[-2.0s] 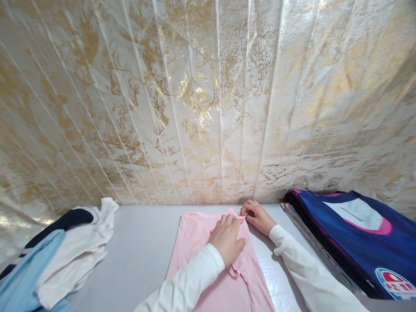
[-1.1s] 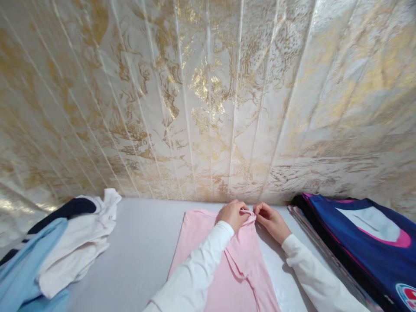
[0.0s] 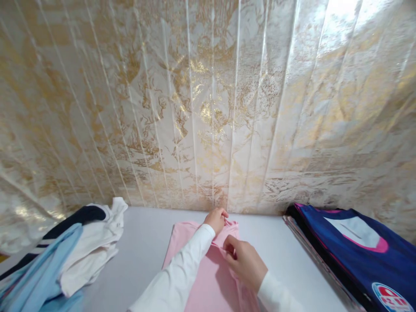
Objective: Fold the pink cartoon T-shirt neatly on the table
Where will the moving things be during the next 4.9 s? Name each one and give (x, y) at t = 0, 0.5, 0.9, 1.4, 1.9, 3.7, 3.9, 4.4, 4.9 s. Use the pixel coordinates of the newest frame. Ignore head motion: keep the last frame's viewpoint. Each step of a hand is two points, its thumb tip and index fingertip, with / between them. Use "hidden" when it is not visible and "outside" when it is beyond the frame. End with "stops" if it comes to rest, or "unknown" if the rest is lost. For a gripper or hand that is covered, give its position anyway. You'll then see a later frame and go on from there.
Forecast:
pink T-shirt: (208, 277) (217, 277) (213, 276) (214, 276) (216, 277) (212, 280) (209, 280) (208, 280) (204, 280)
left hand: (230, 217)/(227, 214) (239, 240)/(240, 238) (243, 244)/(241, 228) (244, 246)/(247, 230) (241, 244)/(246, 235) (221, 238)/(217, 236) (221, 234)/(218, 227) (220, 235)/(225, 225) (247, 260)/(240, 234)
right hand: (231, 254)/(227, 253) (273, 238)/(277, 233) (244, 222)/(245, 226) (254, 228)/(256, 231) (256, 231)/(262, 235) (232, 219)/(230, 224) (239, 222)/(231, 220) (239, 220)/(231, 220) (236, 220)/(233, 221)

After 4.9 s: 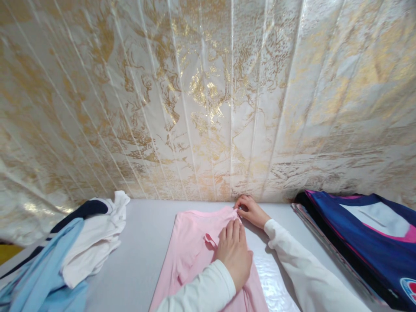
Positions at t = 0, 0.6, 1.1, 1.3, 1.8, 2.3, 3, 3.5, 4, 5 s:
pink T-shirt: (207, 270) (209, 272) (211, 271) (211, 271) (212, 270) (215, 270) (210, 276) (207, 277) (205, 279) (211, 311)
left hand: (251, 251)/(243, 224) (258, 256)/(249, 227) (260, 255)/(248, 228) (260, 256)/(246, 225) (248, 246)/(244, 226) (241, 243)/(242, 223) (210, 232)/(221, 227) (199, 233)/(207, 215) (201, 231)/(206, 216) outside
right hand: (239, 210)/(236, 211) (245, 210)/(239, 213) (245, 210)/(241, 214) (244, 209)/(241, 214) (250, 209)/(243, 211) (241, 210)/(242, 211) (229, 269)/(223, 238) (231, 283)/(221, 252) (237, 262)/(227, 245) (241, 255)/(230, 240)

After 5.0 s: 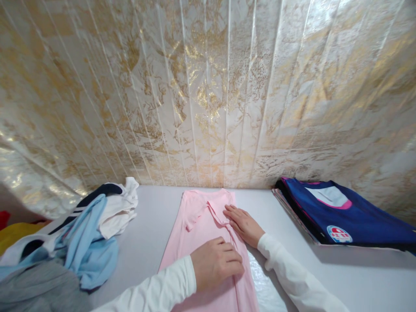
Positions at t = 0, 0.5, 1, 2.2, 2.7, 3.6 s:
pink T-shirt: (208, 251) (205, 249) (203, 248) (206, 238) (207, 236) (207, 257)
right hand: (230, 221)/(223, 212) (225, 214)/(221, 205) (224, 214)/(220, 203) (227, 206)/(223, 195) (236, 218)/(234, 200) (238, 215)/(232, 207)

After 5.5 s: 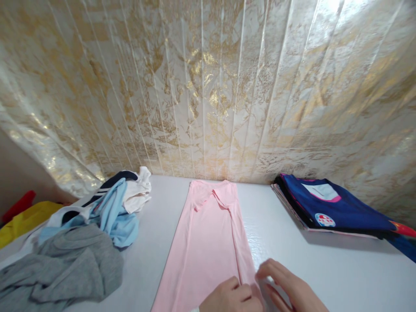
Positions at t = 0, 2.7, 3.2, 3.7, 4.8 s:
pink T-shirt: (209, 244) (213, 228) (212, 230) (212, 221) (213, 218)

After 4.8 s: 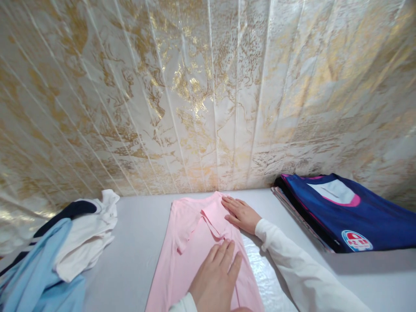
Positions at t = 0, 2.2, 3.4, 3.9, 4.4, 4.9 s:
pink T-shirt: (204, 257) (207, 306) outside (203, 282) (203, 256) (207, 247)
left hand: outside/(242, 257) outside outside outside (235, 289)/(241, 271) (210, 211)/(210, 213)
right hand: (225, 217)/(220, 202) (229, 239)/(220, 218) outside (243, 267)/(230, 242) (238, 218)/(227, 208) (234, 198)/(221, 194)

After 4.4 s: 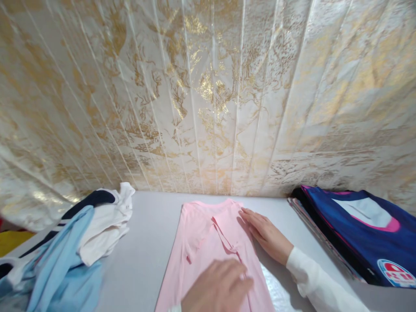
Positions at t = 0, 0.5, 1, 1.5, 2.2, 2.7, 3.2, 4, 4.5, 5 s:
pink T-shirt: (213, 260) (216, 252) (216, 253) (216, 254) (216, 253) (216, 254) (215, 256) (215, 257) (210, 259) (210, 261)
left hand: (248, 302)/(255, 283) (222, 215)/(222, 217) (228, 219)/(226, 217) (223, 218)/(222, 209) (248, 235)/(252, 222) (253, 246)/(250, 224) (252, 247)/(250, 224) (217, 223)/(229, 217) (217, 223)/(223, 225) (226, 238)/(230, 234)
right hand: (251, 225)/(239, 214) (246, 205)/(234, 199) (245, 204)/(236, 202) (246, 203)/(235, 198) (246, 204)/(235, 199) (245, 204)/(234, 206) (238, 205)/(239, 206) (244, 205)/(239, 199) (234, 252)/(228, 238) (235, 255)/(228, 235)

